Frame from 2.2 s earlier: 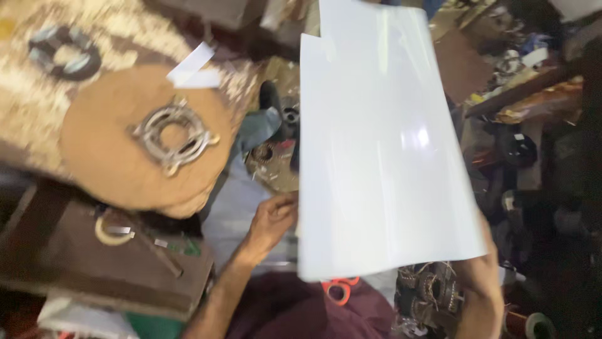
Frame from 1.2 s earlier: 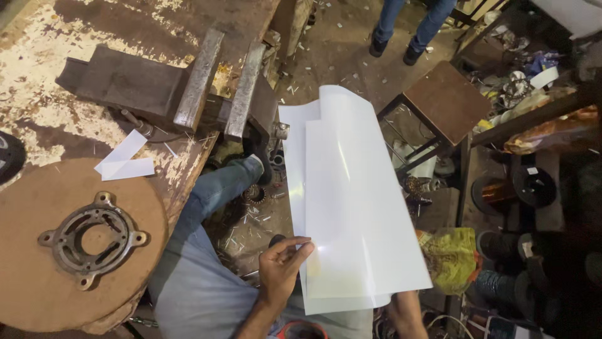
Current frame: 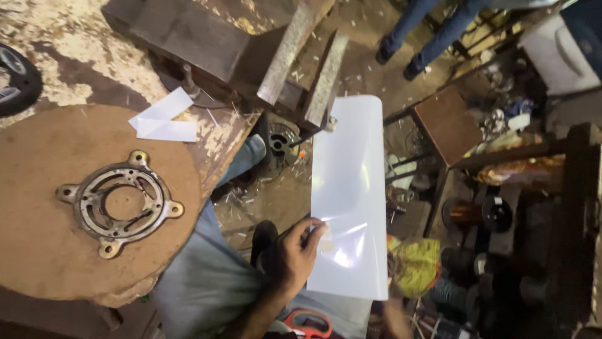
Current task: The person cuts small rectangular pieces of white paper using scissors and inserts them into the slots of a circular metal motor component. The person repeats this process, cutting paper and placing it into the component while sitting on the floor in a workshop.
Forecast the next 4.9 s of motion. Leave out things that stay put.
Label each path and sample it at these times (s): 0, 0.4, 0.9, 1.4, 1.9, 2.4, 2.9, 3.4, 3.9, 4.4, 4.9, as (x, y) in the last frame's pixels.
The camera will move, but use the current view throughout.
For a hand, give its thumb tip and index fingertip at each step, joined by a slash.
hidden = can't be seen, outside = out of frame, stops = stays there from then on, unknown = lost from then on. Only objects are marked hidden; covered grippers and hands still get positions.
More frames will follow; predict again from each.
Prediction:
large white paper sheet: (350, 198) (352, 196) (351, 185) (365, 191) (364, 190) (365, 189) (369, 188) (368, 189) (360, 182) (353, 196) (348, 200)
small rectangular paper strip: (325, 240) (342, 239) (296, 242) (295, 249) (289, 248) (289, 242) (284, 244) (296, 245) (315, 243) stops
left hand: (323, 229)/(319, 224) (337, 227)/(334, 219) (297, 231)/(294, 220) (291, 248)/(294, 235) (290, 247)/(296, 230) (289, 241)/(302, 226) (291, 241)/(299, 228) (301, 236)/(299, 223) (317, 232)/(312, 219) stops
right hand: (402, 281)/(389, 285) (373, 262)/(369, 258) (337, 240)/(348, 234) (348, 224)/(356, 220) (344, 218)/(352, 216) (346, 217)/(352, 216) (348, 214)/(355, 214) (348, 215)/(355, 214) (341, 210)/(348, 209) stops

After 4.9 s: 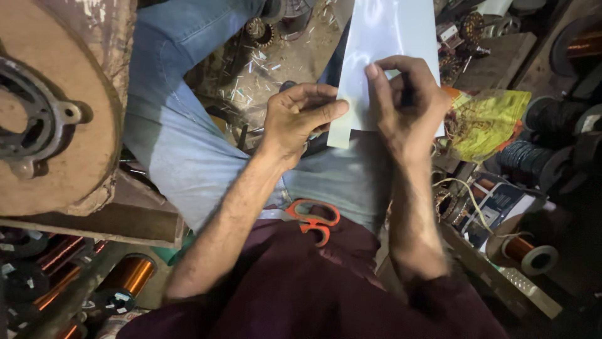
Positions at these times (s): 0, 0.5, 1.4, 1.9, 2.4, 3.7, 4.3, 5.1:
large white paper sheet: (390, 52) (391, 78) (391, 89) (391, 91) (391, 94) (381, 101) (380, 106) (379, 112)
small rectangular paper strip: (341, 123) (340, 116) (341, 122) (339, 131) (340, 143) (340, 140) (347, 113) (347, 129)
orange-handled scissors: (296, 218) (295, 204) (371, 223) (349, 195) (346, 191) (348, 191) (352, 199) (352, 198)
left hand: (339, 108)/(335, 93) (338, 104)/(333, 89) (337, 110)/(331, 95) (337, 119)/(331, 88) (336, 133)/(329, 105) (335, 127)/(331, 109) (343, 102)/(337, 84) (341, 118)/(336, 100)
right hand: (376, 71)/(385, 69) (314, 223)/(305, 198) (375, 270)/(352, 242) (331, 226)/(334, 203) (328, 224)/(337, 204) (328, 216)/(344, 215) (336, 232)/(339, 212) (332, 222)/(342, 212)

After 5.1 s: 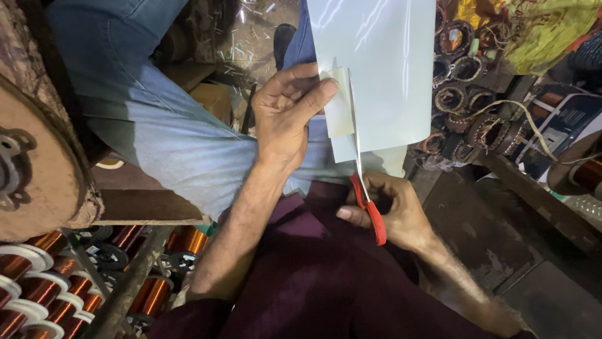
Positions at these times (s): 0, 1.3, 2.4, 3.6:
large white paper sheet: (374, 73) (374, 72) (364, 84) (377, 85)
small rectangular paper strip: (338, 104) (332, 64) (332, 110) (332, 87)
orange-handled scissors: (362, 184) (363, 185) (361, 187) (366, 207)
left hand: (327, 92)/(317, 70) (320, 50)/(309, 30) (320, 99)/(309, 85) (323, 74)/(313, 53)
right hand: (342, 216)/(354, 201) (344, 217)/(362, 214) (341, 216)/(354, 209) (356, 242)/(365, 228)

